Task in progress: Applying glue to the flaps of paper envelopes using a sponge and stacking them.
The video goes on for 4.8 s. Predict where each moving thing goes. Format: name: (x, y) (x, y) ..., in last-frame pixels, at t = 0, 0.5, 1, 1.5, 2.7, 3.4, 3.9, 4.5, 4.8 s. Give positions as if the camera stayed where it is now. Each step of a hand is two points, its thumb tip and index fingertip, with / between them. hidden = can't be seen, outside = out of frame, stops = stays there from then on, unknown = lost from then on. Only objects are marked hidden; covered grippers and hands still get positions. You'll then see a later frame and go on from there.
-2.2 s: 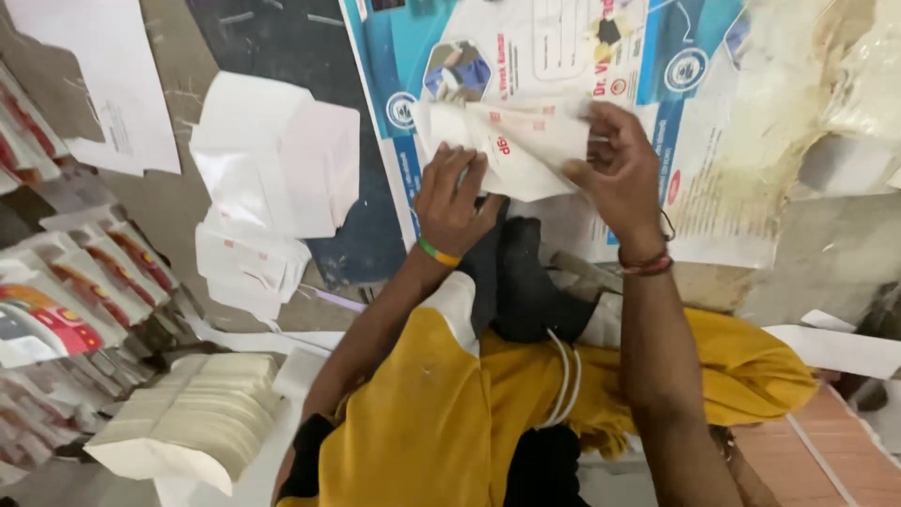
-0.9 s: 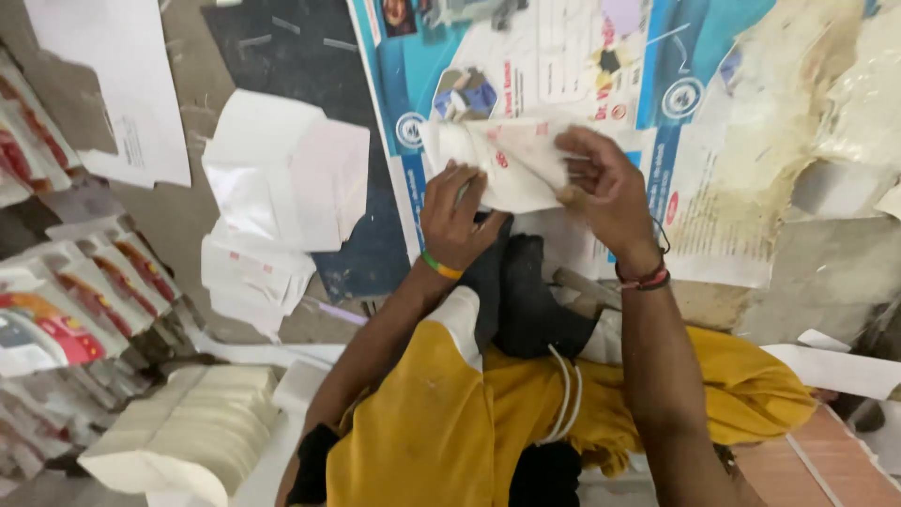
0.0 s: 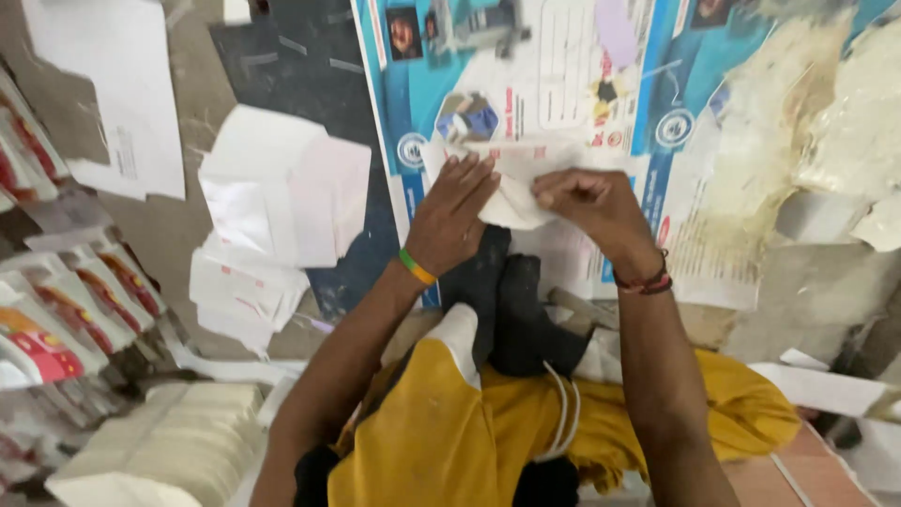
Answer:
stack of white envelope blanks with red print: (518, 180) (511, 179) (514, 177) (510, 184) (511, 171) (508, 161) (504, 169) (496, 175) (502, 163)
left hand: (475, 212)/(494, 173) (465, 212)/(479, 195) (460, 196)/(476, 168) (459, 195)/(474, 172) (459, 216)/(467, 189) (458, 213)/(464, 183) (464, 218)/(468, 189) (460, 202)/(463, 175) (460, 209)/(460, 186)
right hand: (544, 197)/(542, 193) (566, 198)/(569, 158) (569, 183)/(572, 168) (553, 199)/(561, 172) (551, 199)/(561, 150) (545, 193)/(560, 144) (529, 184)/(557, 140) (523, 196)/(539, 163) (535, 196)/(548, 145)

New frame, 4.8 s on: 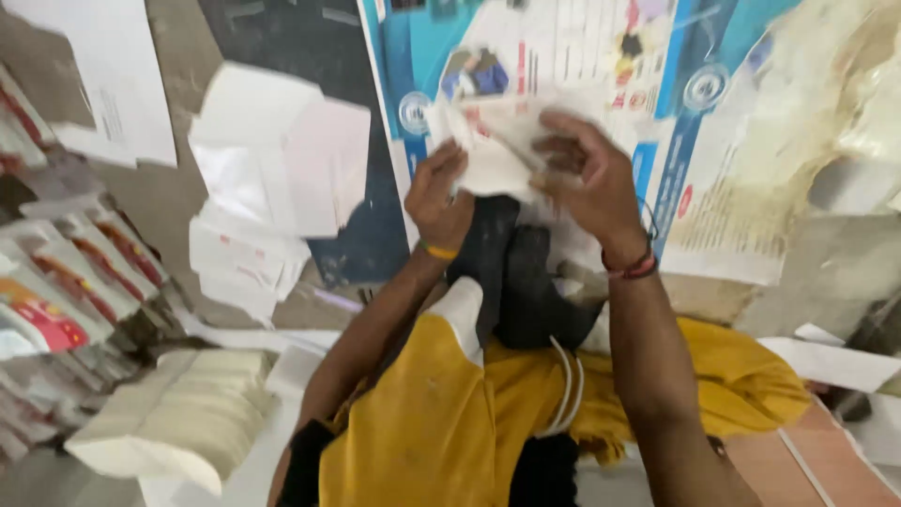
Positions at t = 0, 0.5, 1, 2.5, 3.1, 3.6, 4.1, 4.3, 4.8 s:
stack of white envelope blanks with red print: (500, 144) (495, 148) (497, 158) (489, 149) (524, 165) (508, 148) (547, 147) (553, 144) (586, 181)
flat grey creasing tool: hidden hidden hidden hidden hidden (526, 186) (552, 104) (564, 64) hidden
left hand: (458, 193)/(457, 169) (455, 205)/(457, 183) (459, 214)/(456, 186) (470, 168)/(430, 135) (518, 220)/(529, 168) (512, 213)/(518, 133) (543, 170)/(529, 95) (547, 190)/(518, 90) (569, 195)/(570, 111)
right hand: (534, 179)/(548, 123) (522, 178)/(543, 123) (522, 172)/(560, 124) (505, 157)/(521, 126) (540, 240)/(547, 210) (566, 184)/(554, 178) unknown

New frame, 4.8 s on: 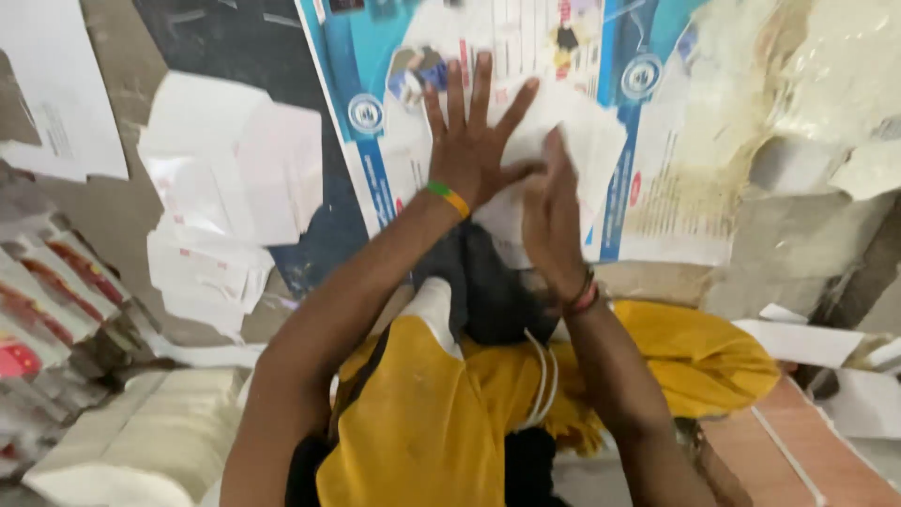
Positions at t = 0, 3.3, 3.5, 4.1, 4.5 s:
pile of white and pinkish envelope blanks: (231, 159) (489, 131) (467, 117) (491, 140) (486, 134)
left hand: (541, 172)/(537, 84) (424, 186)/(429, 159) (427, 174)/(431, 141) stops
right hand: (542, 196)/(564, 151) (593, 149)/(600, 125) (553, 135)/(566, 112) (553, 148)/(566, 112) (541, 143)/(559, 112)

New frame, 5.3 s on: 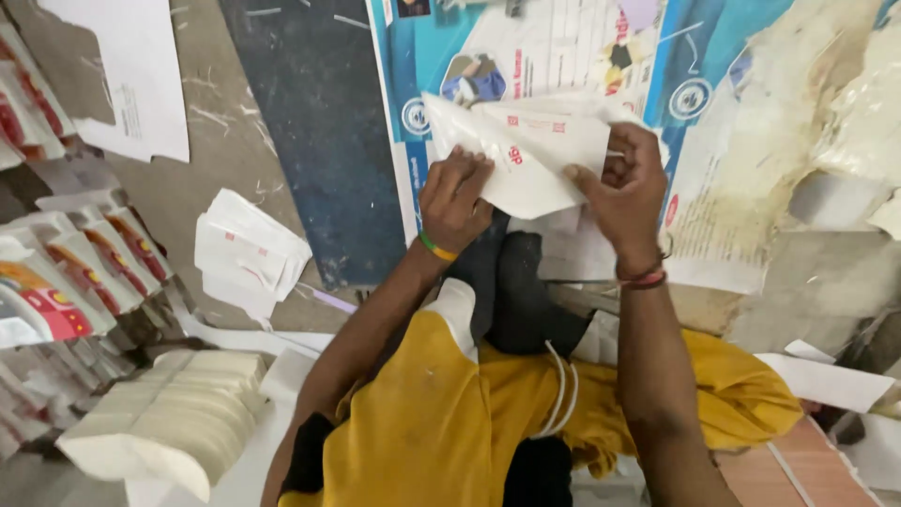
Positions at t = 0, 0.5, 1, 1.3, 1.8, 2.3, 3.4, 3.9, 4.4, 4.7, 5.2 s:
pile of white and pinkish envelope blanks: (535, 152) (531, 183) (536, 160) (536, 163) (527, 171) (528, 172) (529, 166) (523, 178) (523, 185) (521, 191) (540, 158)
left hand: (478, 197)/(487, 172) (478, 200)/(484, 171) (480, 196)/(482, 170) (479, 198)/(483, 173) (481, 200)/(482, 172) (480, 199)/(479, 171) (483, 195)/(473, 173) (483, 193)/(467, 171) (478, 205)/(465, 188) (481, 212)/(464, 193) (473, 205)/(479, 168)
right hand: (574, 179)/(591, 148) (560, 183)/(580, 149) (567, 177)/(588, 144) (565, 176)/(590, 147) (562, 177)/(580, 146) (551, 177)/(576, 141) (548, 170)/(569, 138) (547, 168)/(566, 135) (548, 175)/(566, 144) (528, 196)/(555, 161) (517, 193)/(524, 177)

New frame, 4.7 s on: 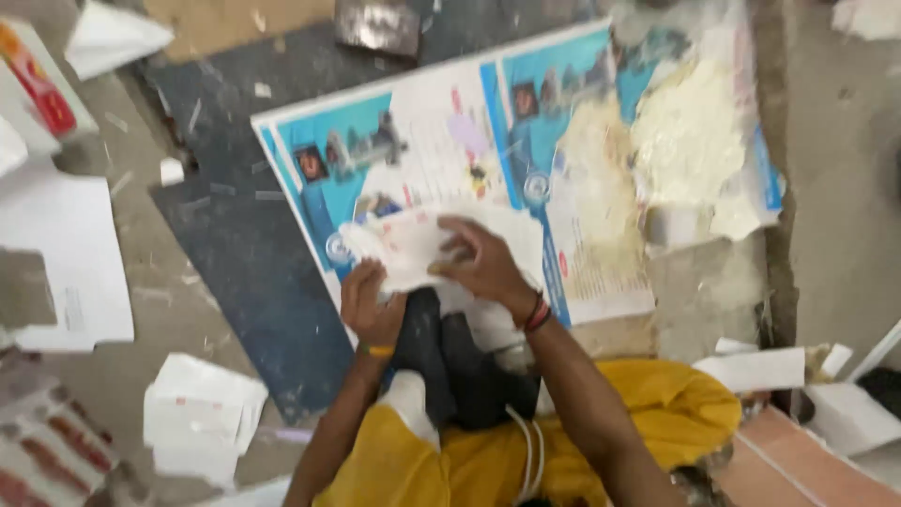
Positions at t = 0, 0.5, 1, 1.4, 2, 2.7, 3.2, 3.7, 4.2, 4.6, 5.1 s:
pile of white and pinkish envelope blanks: (429, 248) (437, 218) (419, 276) (411, 222) (412, 226) (412, 225) (382, 195) (403, 202) (399, 206) (405, 206) (442, 205)
left hand: (402, 273)/(383, 261) (391, 269)/(387, 237) (364, 242)/(357, 229) (370, 254)/(363, 237) (370, 251)/(362, 234) (366, 255)/(352, 240) (354, 246)/(340, 237) (368, 244)/(340, 235) (389, 248)/(354, 233) (385, 233)/(358, 211) (432, 227)/(427, 183)
right hand: (436, 250)/(449, 217) (428, 250)/(432, 236) (432, 252)/(431, 241) (420, 237)/(431, 191) (426, 221)/(431, 190) (411, 230)/(420, 203) (422, 195)/(421, 174) (425, 196)/(430, 169) (409, 220)/(410, 180) (415, 207)/(406, 170) (428, 203)/(428, 187)

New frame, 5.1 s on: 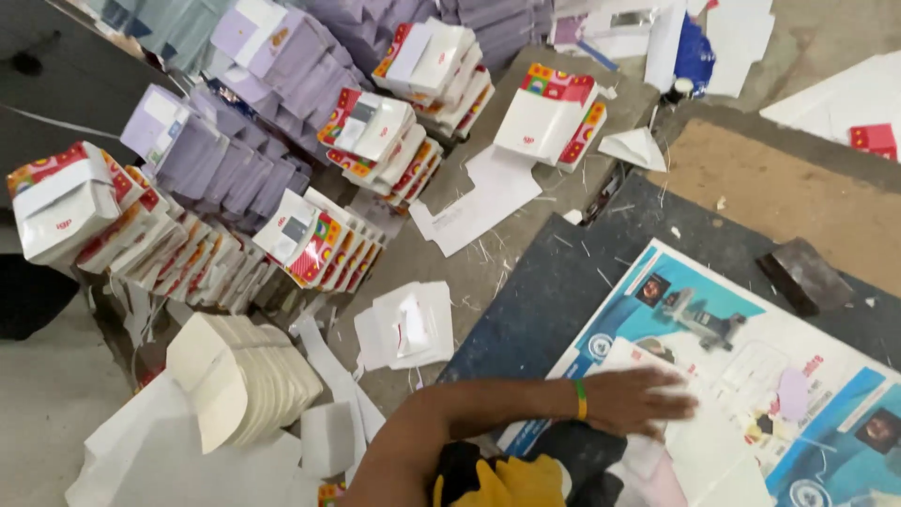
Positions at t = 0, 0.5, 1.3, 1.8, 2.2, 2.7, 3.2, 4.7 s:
pile of white and pinkish envelope blanks: (683, 430) (658, 431) (669, 428) (675, 437) (673, 456) (644, 398) (635, 411) (678, 440)
flat grey creasing tool: hidden (694, 435) (700, 385) hidden hidden hidden hidden hidden
left hand: (657, 432)/(690, 406) (635, 432)/(682, 367) (639, 453)/(686, 381) (628, 446)/(684, 375) (628, 454)/(689, 382) (632, 393)/(644, 341) (620, 429)/(635, 379) (640, 435)/(653, 379)
right hand: (678, 417)/(689, 409) (673, 439)/(678, 429) (704, 400)/(699, 394) unknown

